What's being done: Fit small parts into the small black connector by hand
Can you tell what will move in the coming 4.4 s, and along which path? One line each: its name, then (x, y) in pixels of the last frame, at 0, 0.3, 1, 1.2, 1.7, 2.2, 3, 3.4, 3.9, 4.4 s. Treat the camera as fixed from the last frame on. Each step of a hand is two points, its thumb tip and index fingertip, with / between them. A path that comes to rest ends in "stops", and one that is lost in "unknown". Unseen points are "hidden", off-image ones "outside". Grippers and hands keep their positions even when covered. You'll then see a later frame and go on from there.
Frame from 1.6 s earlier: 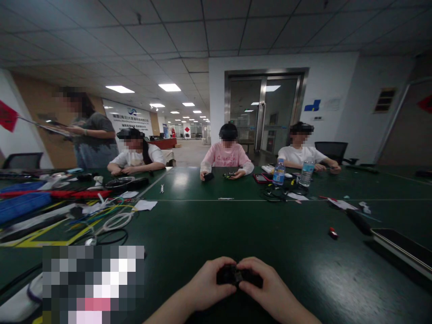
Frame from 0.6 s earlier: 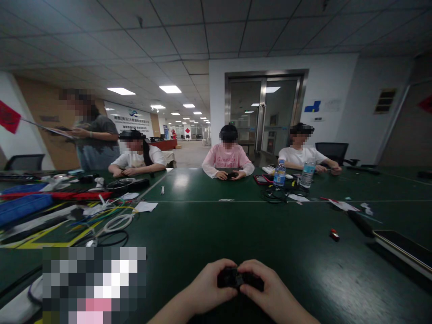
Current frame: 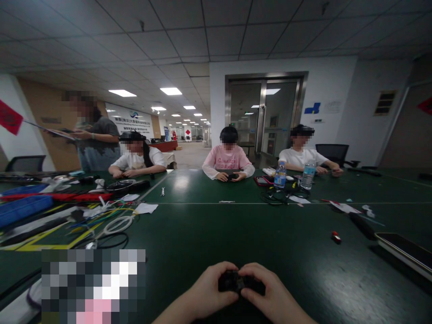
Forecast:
left hand: (236, 301)/(240, 276) (236, 300)/(240, 276) (236, 297)/(240, 268) (236, 299)/(238, 266) (236, 296)/(238, 265) (234, 298)/(239, 271) (235, 297)/(240, 273) (234, 299)/(240, 273) (234, 299)/(238, 271) (234, 299)/(238, 269)

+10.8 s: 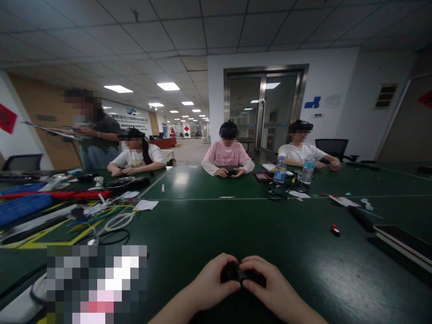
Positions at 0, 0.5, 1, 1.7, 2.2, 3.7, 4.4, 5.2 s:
tiny dark metallic insert part: (242, 275) (242, 275) (242, 276) (241, 277) (241, 277) (262, 243) stops
right hand: (246, 283)/(238, 272) (246, 283)/(238, 271) (246, 283)/(237, 274) (246, 284)/(237, 276) (246, 286)/(237, 277) (266, 242)/(262, 238) (268, 242)/(265, 236) (265, 244)/(263, 238)

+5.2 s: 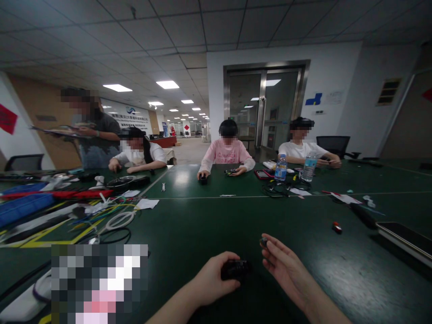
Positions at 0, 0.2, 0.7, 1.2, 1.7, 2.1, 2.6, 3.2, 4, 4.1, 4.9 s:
tiny dark metallic insert part: (263, 243) (263, 242) (263, 243) (262, 242) (255, 248) (241, 271) (242, 270) (241, 266) (240, 271) stops
left hand: (237, 289)/(241, 262) (238, 288)/(242, 262) (240, 289)/(243, 263) (239, 289)/(242, 262) (239, 289)/(242, 262) (241, 287)/(243, 264) (239, 285)/(242, 261) (235, 280)/(237, 257) (230, 281)/(237, 263) (229, 281)/(238, 263) (233, 284)/(236, 260)
right hand: (266, 242)/(264, 235) (266, 241)/(263, 237) (266, 242)/(263, 238) (265, 243)/(262, 237) (255, 253)/(254, 243) (246, 280)/(239, 270) (248, 284)/(237, 262) (249, 279)/(240, 259) (247, 278)/(237, 269) (246, 279)/(237, 268) (244, 278)/(237, 270)

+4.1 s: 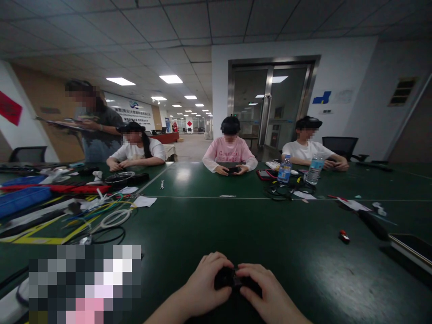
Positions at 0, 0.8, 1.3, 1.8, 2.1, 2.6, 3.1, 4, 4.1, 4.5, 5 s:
left hand: (226, 292)/(235, 272) (229, 296)/(234, 269) (230, 296)/(235, 270) (231, 297)/(236, 270) (230, 296)/(235, 271) (230, 296)/(236, 272) (230, 293)/(235, 271) (232, 299)/(235, 269) stops

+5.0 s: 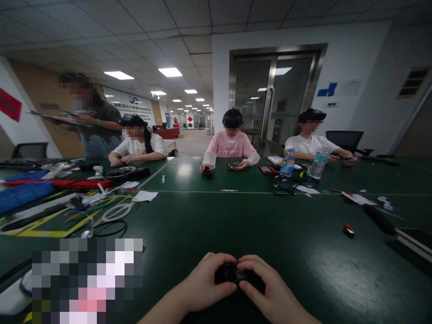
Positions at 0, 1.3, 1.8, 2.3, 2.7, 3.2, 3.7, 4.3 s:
tiny dark metallic insert part: (240, 274) (240, 275) (240, 275) (242, 271) (247, 263) (255, 252) (259, 249) (261, 248)
right hand: (243, 282)/(236, 272) (242, 284)/(235, 274) (242, 282)/(236, 273) (243, 275)/(238, 267) (247, 266)/(243, 258) (256, 256)/(251, 247) (261, 252)/(256, 243) (264, 249)/(259, 241)

